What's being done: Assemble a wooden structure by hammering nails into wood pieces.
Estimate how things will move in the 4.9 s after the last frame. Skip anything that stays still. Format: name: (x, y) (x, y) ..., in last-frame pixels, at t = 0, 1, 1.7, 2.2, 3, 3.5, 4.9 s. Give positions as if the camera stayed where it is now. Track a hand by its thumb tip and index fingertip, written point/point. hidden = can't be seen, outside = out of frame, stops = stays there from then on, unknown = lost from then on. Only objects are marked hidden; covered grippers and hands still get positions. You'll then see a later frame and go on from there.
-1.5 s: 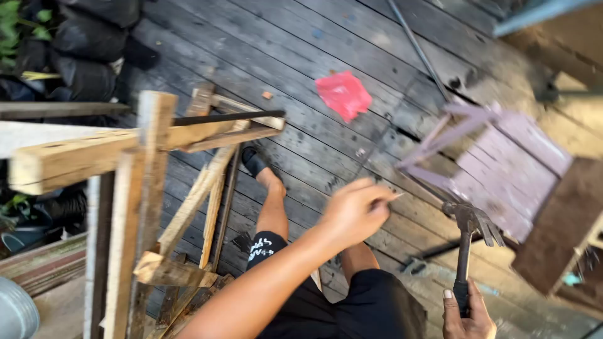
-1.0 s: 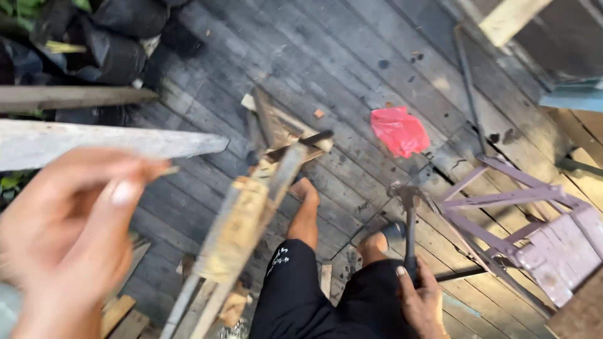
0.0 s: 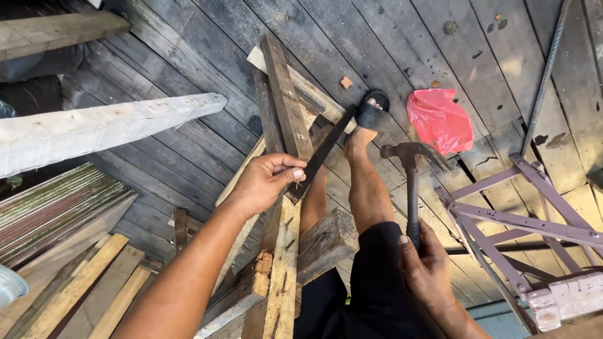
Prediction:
claw hammer: (413, 193) (395, 159) (380, 155) (457, 188) (396, 165) (406, 86) (390, 71)
metal nail: (301, 181) (303, 173) (304, 166) hidden hidden hidden hidden
left hand: (301, 173)/(305, 167) (306, 175)/(309, 165) (307, 172)/(301, 151) (310, 127)/(307, 121) (363, 92)/(356, 90) (342, 96)/(340, 83) (339, 92)/(336, 82)
right hand: (402, 239)/(412, 218) (402, 211)/(404, 187) (403, 204)/(399, 179) (449, 219)/(448, 208) (391, 187)/(388, 183) (402, 111)/(404, 100) (390, 98)/(390, 88)

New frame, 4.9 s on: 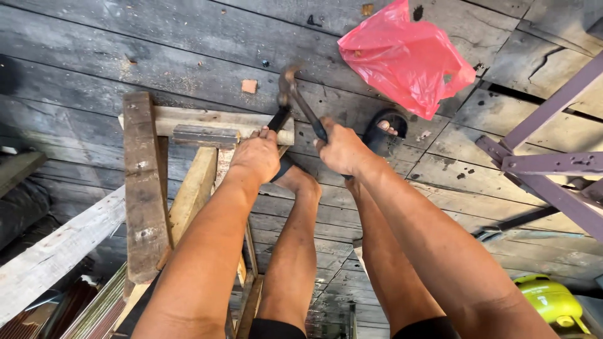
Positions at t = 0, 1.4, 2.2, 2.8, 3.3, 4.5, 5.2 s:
claw hammer: (307, 111) (307, 122) (310, 107) (322, 131) (304, 108) (300, 88) (351, 137)
left hand: (269, 148)/(268, 135) (275, 111)/(275, 111) (276, 108)/(276, 107) (275, 111)/(276, 108) (274, 113)/(276, 112) (270, 112)/(270, 110) (266, 124)/(254, 129)
right hand: (317, 143)/(320, 128) (316, 153)/(320, 139) (321, 143)/(323, 120) (331, 167)/(334, 146) (315, 140)/(319, 122) (314, 124)/(317, 101) (355, 173)/(356, 151)

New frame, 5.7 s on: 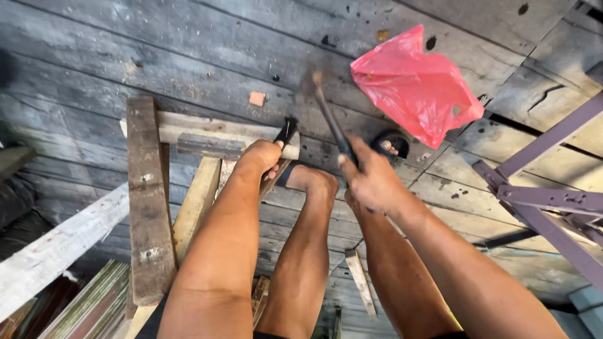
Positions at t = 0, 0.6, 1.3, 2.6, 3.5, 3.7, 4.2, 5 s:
claw hammer: (332, 122) (334, 86) (389, 158) (353, 171) (329, 124) (324, 140) (323, 122) (362, 199)
metal nail: (287, 125) (287, 125) hidden (292, 132) (294, 133) (292, 135) (295, 132) (283, 161)
left hand: (282, 142)/(278, 162) (283, 140)/(276, 162) (295, 130)/(279, 136) (291, 136)/(290, 133) (293, 140)/(293, 135) (292, 140)/(292, 136) (294, 138)/(293, 134) (303, 185)/(283, 147)
right hand: (342, 158)/(345, 137) (334, 126)/(343, 108) (388, 202)/(394, 172) (355, 207)/(358, 187) (338, 166)/(347, 132) (339, 177)/(343, 148) (333, 172)/(341, 138) (360, 235)/(365, 211)

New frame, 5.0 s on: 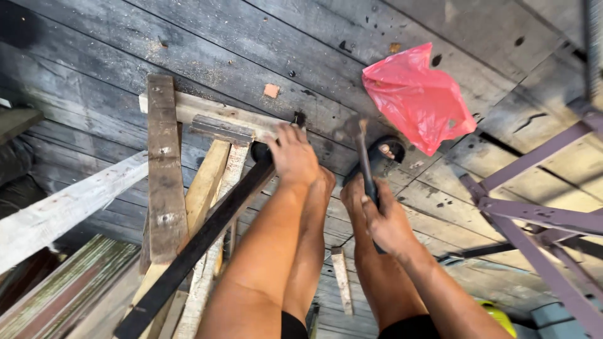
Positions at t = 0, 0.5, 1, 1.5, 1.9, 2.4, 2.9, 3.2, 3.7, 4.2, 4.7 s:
claw hammer: (366, 169) (392, 165) (468, 91) (464, 99) (464, 99) hidden hidden hidden hidden hidden hidden
wooden frame structure: (193, 207) (193, 207) (193, 207) (193, 207) (255, 241) (270, 229) (282, 229) (287, 221) (293, 185) (295, 200) (203, 192)
left hand: (310, 158)/(293, 123) (336, 281)/(321, 251) (338, 304)/(318, 271) outside outside outside outside outside outside outside outside
right hand: (364, 198)/(368, 178) (383, 197)/(382, 190) (451, 117)/(453, 118) (355, 220)/(358, 207) (208, 302)/(200, 295) (180, 308)/(152, 308) (214, 278)/(185, 297) (307, 249)/(278, 270) (562, 236)/(485, 268) unknown

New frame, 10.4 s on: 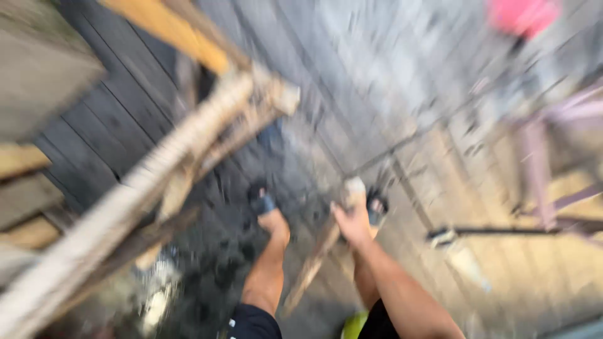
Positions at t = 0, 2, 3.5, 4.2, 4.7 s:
wooden frame structure: (151, 160) (151, 160) (125, 123) (123, 138) (110, 138)
loose wooden stick: (320, 250) (184, 91) (169, 71) (190, 76) (156, 113)
right hand: (334, 206)/(348, 190) (152, 63)/outside (153, 56)/outside (188, 49)/outside (148, 106)/(118, 65)

